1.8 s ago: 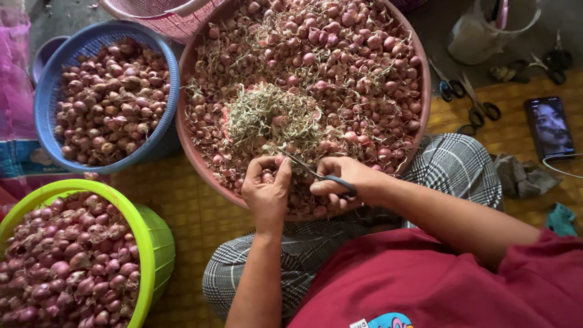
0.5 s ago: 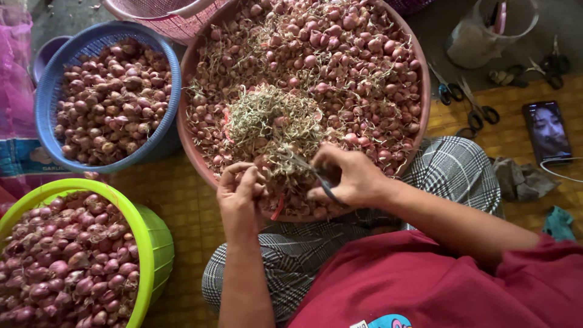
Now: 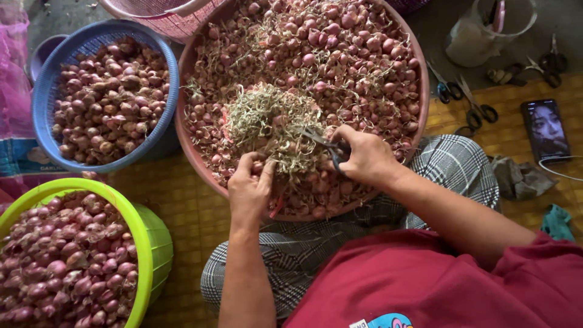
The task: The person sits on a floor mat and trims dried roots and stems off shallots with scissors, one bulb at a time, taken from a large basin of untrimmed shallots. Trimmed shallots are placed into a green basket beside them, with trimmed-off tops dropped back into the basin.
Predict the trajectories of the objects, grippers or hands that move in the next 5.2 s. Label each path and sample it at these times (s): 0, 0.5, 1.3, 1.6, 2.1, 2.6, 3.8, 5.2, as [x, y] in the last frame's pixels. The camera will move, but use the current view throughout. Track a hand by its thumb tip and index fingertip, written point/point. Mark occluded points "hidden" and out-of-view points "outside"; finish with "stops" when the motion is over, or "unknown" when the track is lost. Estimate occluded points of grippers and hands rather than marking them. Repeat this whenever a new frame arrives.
dark-handled scissors: [330, 148] [352, 191] [321, 174] [320, 170] [328, 170] [301, 128] [326, 153] [314, 148]
left hand: [272, 162]/[264, 158] [275, 171]/[268, 165] [278, 161]/[275, 159] [283, 162]/[279, 160] [280, 166]/[280, 160] [163, 118]/[159, 118] [273, 127]/[269, 125] [281, 142]/[272, 138]
right hand: [328, 161]/[336, 140] [357, 212]/[346, 196] [317, 187]/[327, 182] [310, 181]/[319, 175] [322, 183]/[329, 171] [300, 156]/[307, 117] [313, 166]/[317, 149] [307, 157]/[317, 155]

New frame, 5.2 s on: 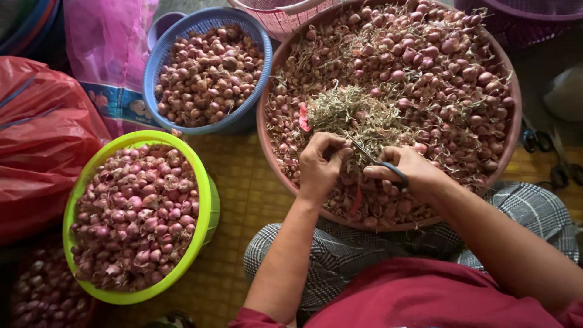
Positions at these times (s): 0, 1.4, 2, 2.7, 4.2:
dark-handled scissors: [376, 163] [395, 179] [404, 171] [387, 192] [387, 154]
small handful of shallots: [335, 153] [336, 154] [330, 163] [340, 180] hidden
left hand: [348, 148]/[342, 142] [345, 157]/[336, 151] [341, 160]/[337, 158] [352, 176]/[352, 177] [354, 145]/[358, 131]
right hand: [367, 170]/[376, 170] [380, 187]/[391, 185] [387, 180]/[394, 174] [380, 206]/[389, 199] [376, 163]/[390, 132]

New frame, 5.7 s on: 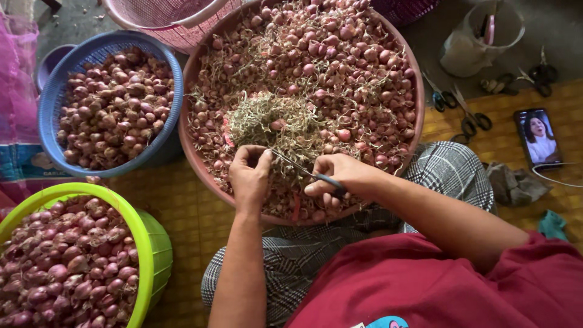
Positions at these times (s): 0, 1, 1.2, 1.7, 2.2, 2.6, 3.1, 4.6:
dark-handled scissors: [314, 176] [310, 162] [322, 153] [333, 147] [327, 170] [310, 161] [312, 164] [327, 181]
small handful of shallots: [256, 160] [269, 158] [252, 163] [260, 160] [269, 158] [272, 160] [274, 160] [276, 169]
left hand: [268, 149]/[266, 151] [278, 151]/[277, 149] [248, 157]/[248, 152] [285, 153]/[273, 142] [278, 148]/[280, 152] [282, 152]/[284, 153] [280, 154]/[284, 150] [285, 168]/[278, 161]
right hand: [307, 190]/[316, 182] [302, 172]/[312, 172] [317, 162]/[324, 160] [326, 155]/[336, 151] [320, 179]/[329, 176] [303, 168]/[309, 168] [304, 173]/[314, 173] [322, 193]/[331, 189]

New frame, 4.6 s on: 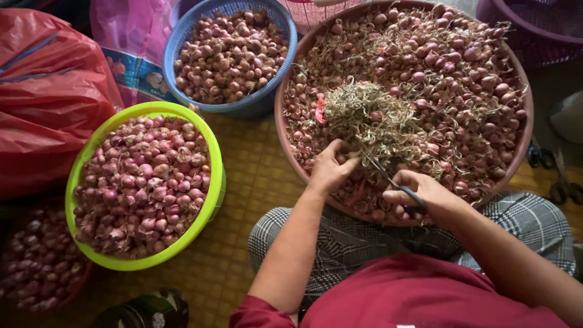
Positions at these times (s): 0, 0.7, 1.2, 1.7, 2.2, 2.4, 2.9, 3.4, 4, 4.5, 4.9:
dark-handled scissors: [395, 186] [375, 170] [401, 168] [395, 181] [394, 172] [415, 161] [403, 185] [393, 176] [430, 148] [410, 170] [397, 168]
small handful of shallots: [345, 158] [342, 155] [338, 154] [344, 148] [346, 149] [333, 151] [342, 151] [342, 154] [356, 140] [371, 125] hidden
left hand: [355, 160]/[350, 152] [352, 151]/[354, 153] [348, 151]/[343, 148] [349, 152]/[346, 148] [345, 151]/[345, 146] [334, 138]/[339, 139] [357, 151]/[352, 148] [358, 154]/[353, 151] [377, 110]/[381, 106] [376, 127]/[369, 124] [361, 140]/[361, 142]
right hand: [386, 195]/[394, 195] [369, 177]/[373, 178] [391, 174]/[396, 173] [386, 190]/[392, 189] [381, 179]/[389, 176] [404, 166]/[410, 167] [392, 192]/[399, 190] [378, 179]/[386, 173] [420, 154]/[420, 152] [394, 174]/[396, 175] [381, 170]/[391, 166]

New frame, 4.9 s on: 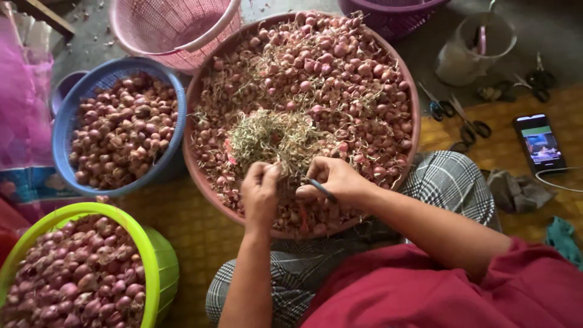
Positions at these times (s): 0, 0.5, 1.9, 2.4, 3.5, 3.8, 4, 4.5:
dark-handled scissors: [312, 182] [298, 152] [333, 186] [346, 208] [331, 158] [312, 147] [325, 137] [328, 148]
bundle of dried shallot stems with red tie: [273, 141] [273, 141] [273, 141] [273, 141] [273, 141] [283, 136] [284, 133] [281, 140]
left hand: [272, 168]/[274, 169] [287, 174]/[283, 169] [276, 187]/[273, 190] [296, 201]/[289, 195] [191, 134]/[152, 128] [272, 158]/[267, 143] [261, 149]/[267, 134] [260, 157]/[250, 151]
right hand: [297, 192]/[308, 181] [304, 163]/[304, 138] [326, 204]/[331, 189] [341, 226]/[343, 207] [316, 177]/[325, 142] [298, 154]/[303, 120] [316, 146]/[316, 114] [318, 165]/[324, 136]

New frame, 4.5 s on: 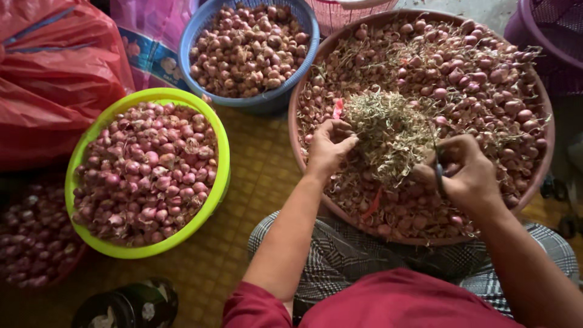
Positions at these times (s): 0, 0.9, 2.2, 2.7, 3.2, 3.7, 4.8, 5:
dark-handled scissors: [437, 164] [416, 149] [423, 212] [425, 192] [427, 141] [453, 130] [495, 198] [447, 189]
bundle of dried shallot stems with red tie: [388, 132] [390, 122] [395, 133] [395, 133] [390, 119] [395, 114] [393, 103] [393, 103]
left hand: [358, 137]/[352, 127] [378, 140]/[383, 123] [376, 177]/[368, 171] [374, 178]/[367, 172] [385, 172]/[382, 157] [398, 167]/[385, 147] [414, 148]/[402, 140] [412, 148]/[402, 141]
right hand: [419, 174]/[438, 150] [404, 161]/[413, 151] [415, 227]/[423, 211] [405, 197]/[417, 180] [415, 155]/[437, 132] [437, 126]/[451, 113] [467, 188]/[472, 185] [438, 200]/[446, 197]

